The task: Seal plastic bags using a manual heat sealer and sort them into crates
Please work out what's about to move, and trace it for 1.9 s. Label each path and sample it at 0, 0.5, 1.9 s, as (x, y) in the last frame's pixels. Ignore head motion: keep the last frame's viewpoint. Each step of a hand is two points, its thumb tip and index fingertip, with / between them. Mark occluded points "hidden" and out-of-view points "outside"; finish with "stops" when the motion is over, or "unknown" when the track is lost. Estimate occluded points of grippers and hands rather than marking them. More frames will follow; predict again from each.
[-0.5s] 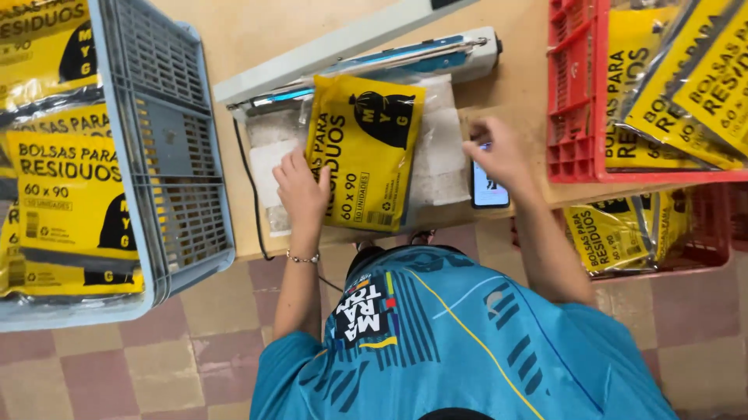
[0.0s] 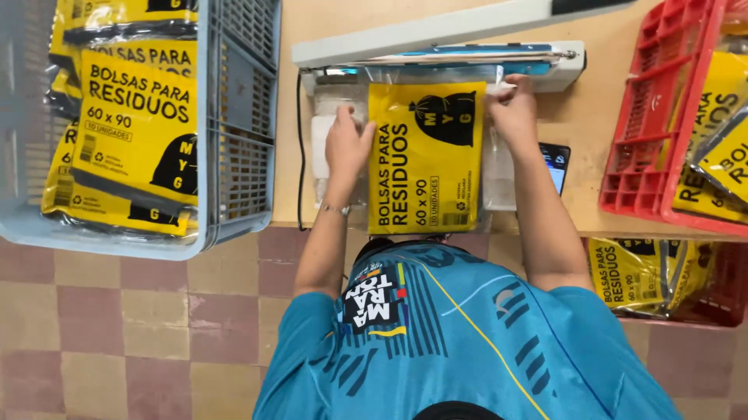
yellow pack of trash bags: (425, 156) (431, 141) (428, 142)
heat sealer lever arm with black grip: (467, 24) (467, 24) (451, 63)
left hand: (375, 126)/(355, 112) (370, 93)/(366, 83) (382, 121)/(367, 105)
right hand: (489, 100)/(505, 81) (498, 71)/(503, 70) (477, 28)/(487, 43)

